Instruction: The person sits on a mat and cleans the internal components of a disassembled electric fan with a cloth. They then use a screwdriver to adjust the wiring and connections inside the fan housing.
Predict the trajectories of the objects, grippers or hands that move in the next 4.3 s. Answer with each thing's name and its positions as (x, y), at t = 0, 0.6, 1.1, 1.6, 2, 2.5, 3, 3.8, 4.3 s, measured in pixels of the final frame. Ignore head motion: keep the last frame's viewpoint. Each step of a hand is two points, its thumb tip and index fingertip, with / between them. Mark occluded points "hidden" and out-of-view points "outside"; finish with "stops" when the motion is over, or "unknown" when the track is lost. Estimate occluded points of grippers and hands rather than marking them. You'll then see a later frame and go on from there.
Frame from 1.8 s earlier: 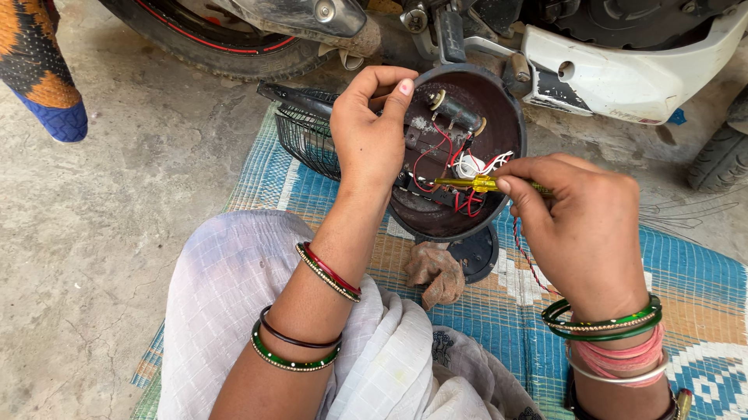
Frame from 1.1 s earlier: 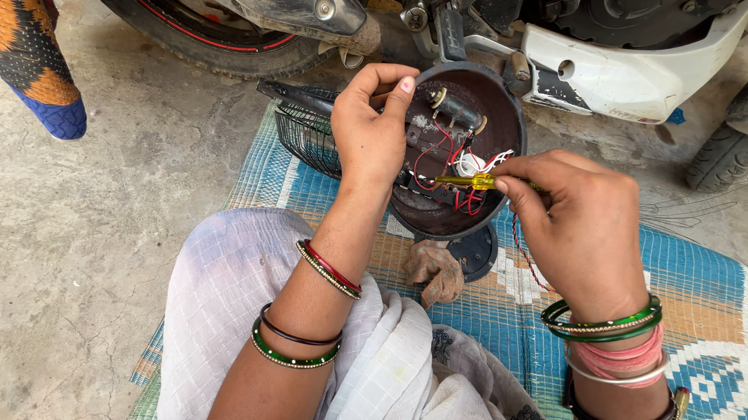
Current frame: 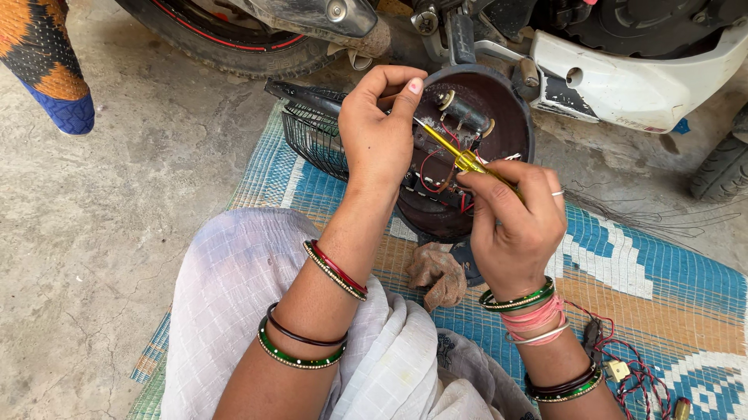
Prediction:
yellow-handled screwdriver: (469, 163) (542, 188) (489, 182) (442, 192) (526, 165) (558, 206) (458, 201) (441, 193) (448, 195)
left hand: (419, 81)/(422, 74) (420, 83)/(424, 77) (425, 88)/(427, 82) (426, 88)/(428, 82) (425, 88)/(427, 82) (421, 85)/(423, 79) (424, 87)/(424, 82) (426, 91)/(425, 86) (427, 93)/(427, 89)
right hand: (476, 184)/(469, 176) (497, 181)/(519, 154) (457, 184)/(459, 170) (436, 189)/(438, 181) (483, 168)/(490, 174) (542, 230)/(550, 186) (465, 209)/(468, 192) (452, 208)/(454, 194) (460, 214)/(457, 195)

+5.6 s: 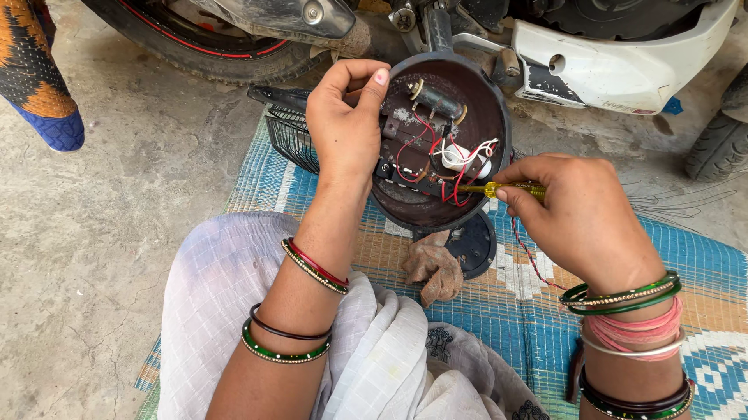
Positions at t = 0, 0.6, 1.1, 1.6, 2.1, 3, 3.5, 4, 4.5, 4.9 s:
yellow-handled screwdriver: (492, 189) (491, 187) (491, 187) (491, 187) (492, 188) (486, 193) (481, 194) (487, 195) (486, 194) (479, 200)
right hand: (504, 191)/(503, 179) (505, 178)/(506, 183) (505, 179)/(505, 184) (505, 179)/(505, 184) (505, 179)/(505, 183) (489, 199)/(497, 188) (486, 208)/(488, 191) (484, 208)/(492, 184) (478, 197)/(496, 192) (480, 216)/(485, 204)

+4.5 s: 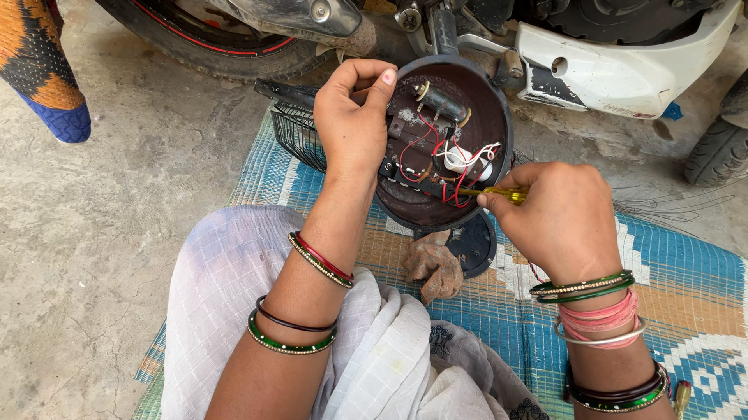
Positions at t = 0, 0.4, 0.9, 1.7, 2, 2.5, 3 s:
yellow-handled screwdriver: (491, 194) (484, 200) (484, 195) (505, 198) (435, 190) (422, 184) (421, 183)
right hand: (484, 197)/(501, 192) (485, 216)/(490, 204) (505, 201)/(493, 192) (509, 208)/(517, 184) (444, 206)/(441, 182) (437, 199)/(427, 180) (436, 195)/(427, 177)

